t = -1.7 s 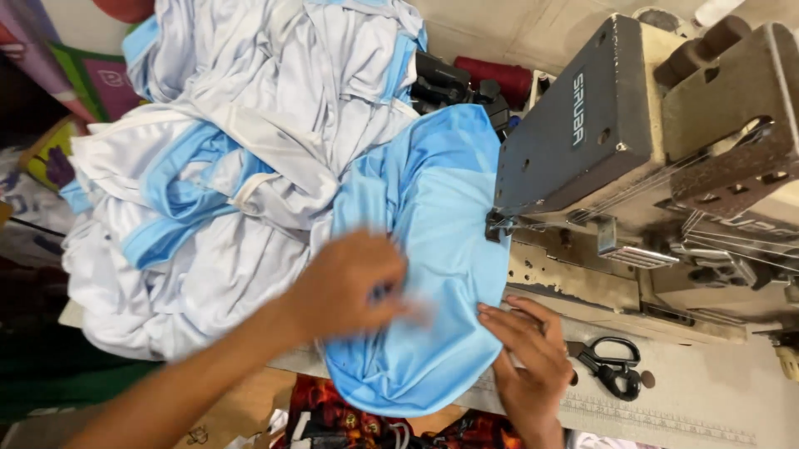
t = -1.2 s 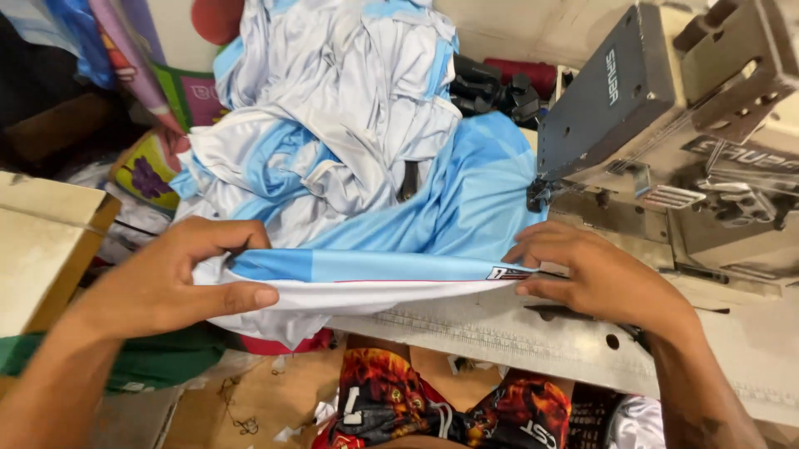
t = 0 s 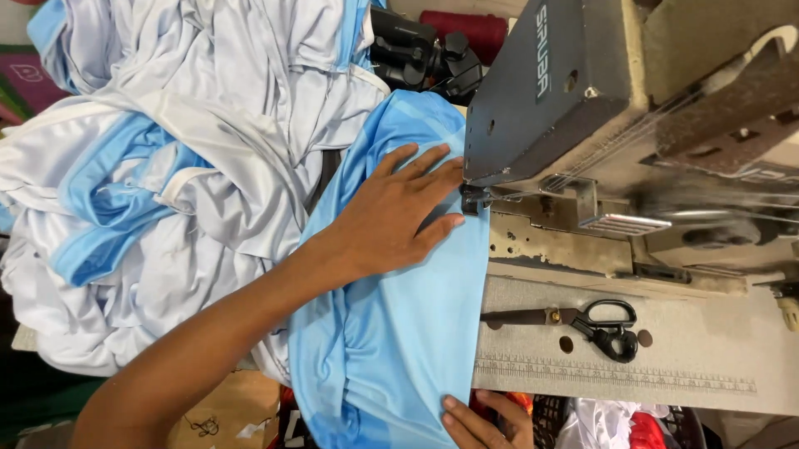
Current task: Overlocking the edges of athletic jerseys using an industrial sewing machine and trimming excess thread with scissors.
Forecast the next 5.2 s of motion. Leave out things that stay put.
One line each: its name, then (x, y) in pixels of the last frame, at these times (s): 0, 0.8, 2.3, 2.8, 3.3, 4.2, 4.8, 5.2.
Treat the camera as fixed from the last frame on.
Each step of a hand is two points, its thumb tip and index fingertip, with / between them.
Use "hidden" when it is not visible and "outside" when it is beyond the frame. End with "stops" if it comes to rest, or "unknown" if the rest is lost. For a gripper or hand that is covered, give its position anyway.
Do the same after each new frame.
light blue and white jersey: (399, 293) (397, 249) hidden (407, 297) (399, 268) (409, 237) (371, 255) (362, 244)
left hand: (458, 216)/(464, 175) (455, 136)/(469, 115) (428, 338)/(443, 306) (466, 216)/(473, 178) (456, 174)/(475, 143) (469, 81)/(446, 77) (292, 357)/(270, 338) (473, 305)/(447, 298)
right hand: (443, 438)/(446, 412) (466, 332)/(455, 324) unknown

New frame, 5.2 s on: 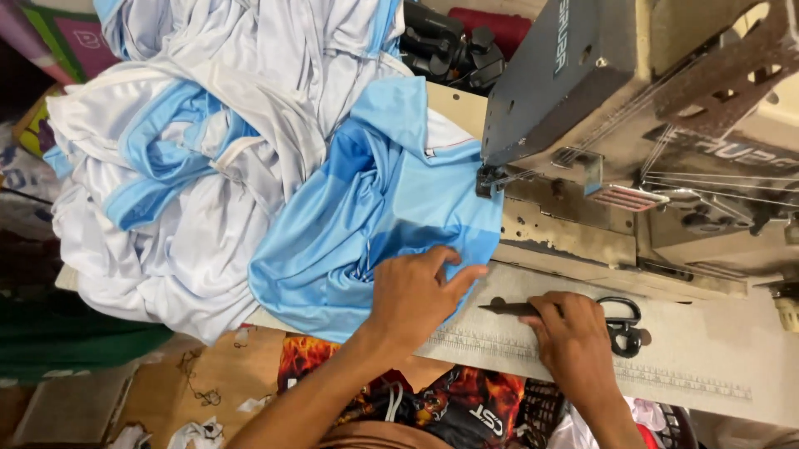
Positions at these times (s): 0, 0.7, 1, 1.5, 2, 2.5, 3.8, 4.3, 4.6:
light blue and white jersey: (381, 212) (385, 208) (384, 208) (385, 212) (374, 198) (376, 194) (397, 213) (411, 244) (408, 230)
black-handled tailor scissors: (568, 317) (573, 322) (561, 314) (597, 328) (534, 350) (517, 308) (547, 320) stops
left hand: (480, 275)/(456, 269) (478, 283)/(478, 285) (479, 288)/(478, 288) (380, 333)/(382, 324) (466, 254)/(437, 251) (444, 264)/(442, 269) (467, 369)/(456, 376) (474, 183)/(487, 156) (473, 168)/(485, 151)
right hand: (525, 321)/(534, 303) (525, 309)/(546, 310) (500, 302)/(527, 301) (579, 308)/(558, 309) (522, 321)/(526, 339) (474, 290)/(487, 294) (466, 343)/(447, 315) (454, 375)/(437, 349) (468, 346)/(439, 330)

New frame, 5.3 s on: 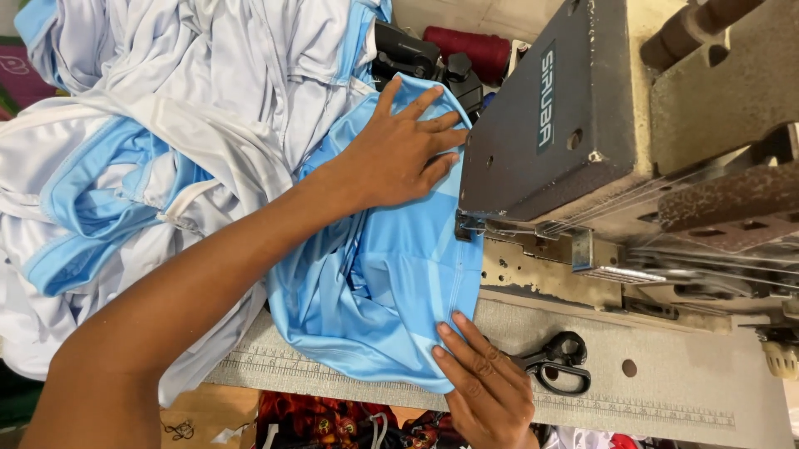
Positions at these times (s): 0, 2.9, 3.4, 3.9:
light blue and white jersey: (381, 249) (385, 248) (353, 172) (310, 257)
black-handled tailor scissors: (537, 363) (537, 363) (537, 363) (529, 383)
left hand: (453, 158)/(468, 133) (447, 192)/(444, 198) (388, 52)/(398, 21) (293, 202)/(300, 162)

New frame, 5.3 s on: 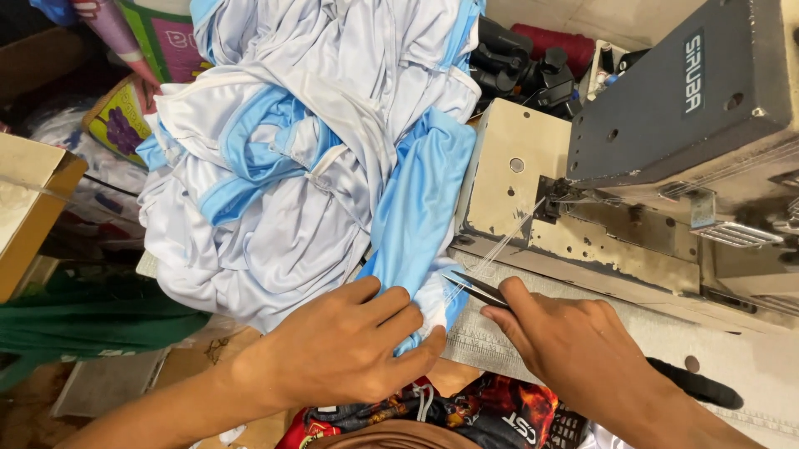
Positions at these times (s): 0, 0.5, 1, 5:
black-handled tailor scissors: (568, 334) (576, 342) (607, 365) (633, 339)
left hand: (423, 330)/(440, 331) (436, 336)/(447, 328) (480, 329)/(500, 321) unknown
right hand: (487, 322)/(523, 314) (498, 332)/(512, 303) (575, 358)/(563, 328) (450, 304)/(439, 260)

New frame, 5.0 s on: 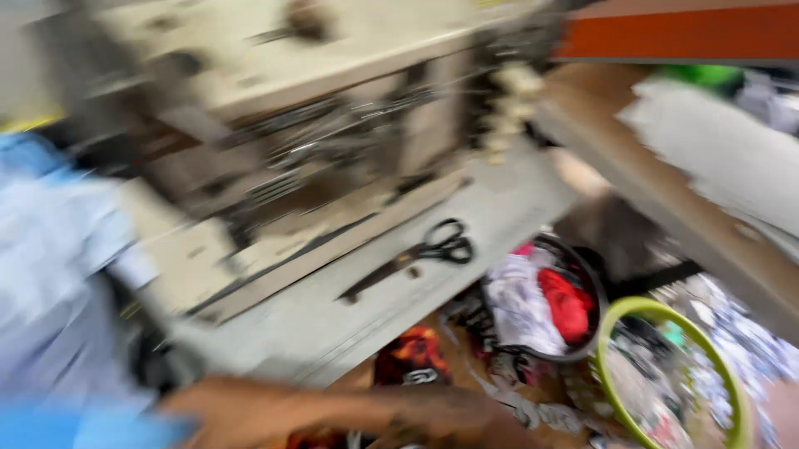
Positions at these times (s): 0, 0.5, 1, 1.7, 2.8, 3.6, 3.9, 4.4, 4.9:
light blue and white jersey: (69, 362) (77, 418) (68, 443) (82, 432) (89, 395) (112, 338) (114, 325) (115, 323) (126, 327)
right hand: (161, 411)/(159, 369) (332, 368)/(303, 369) (261, 441)/(238, 444) (233, 436)/(231, 425) (285, 319)/(287, 345) (294, 282)/(312, 304) (288, 272)/(287, 283) (276, 284)/(275, 277) (303, 294)/(299, 313)

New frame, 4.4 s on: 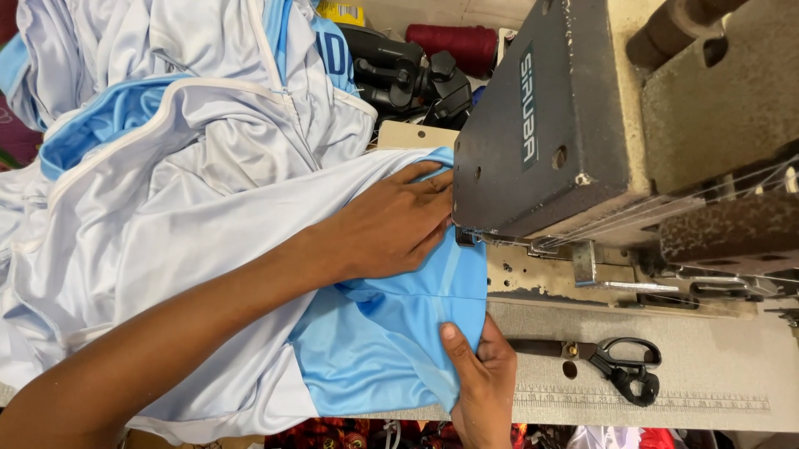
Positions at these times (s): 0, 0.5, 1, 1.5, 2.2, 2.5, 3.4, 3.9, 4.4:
light blue and white jersey: (293, 268) (297, 272) (304, 265) (305, 260) (248, 307) (137, 337) (300, 295) (310, 279) (296, 286)
left hand: (450, 219)/(448, 210) (445, 218)/(443, 217) (450, 187)/(453, 176) (448, 155)/(465, 136) outside/(171, 433) outside (453, 262)/(451, 214) (441, 222)/(453, 198) (431, 169)/(441, 139)
right hand: (446, 325)/(441, 306) (456, 342)/(435, 351) (458, 322)/(432, 331) (451, 328)/(425, 321) (454, 379)/(438, 357) (418, 323)/(408, 275) outside (460, 429)/(446, 420) (455, 377)/(443, 364)

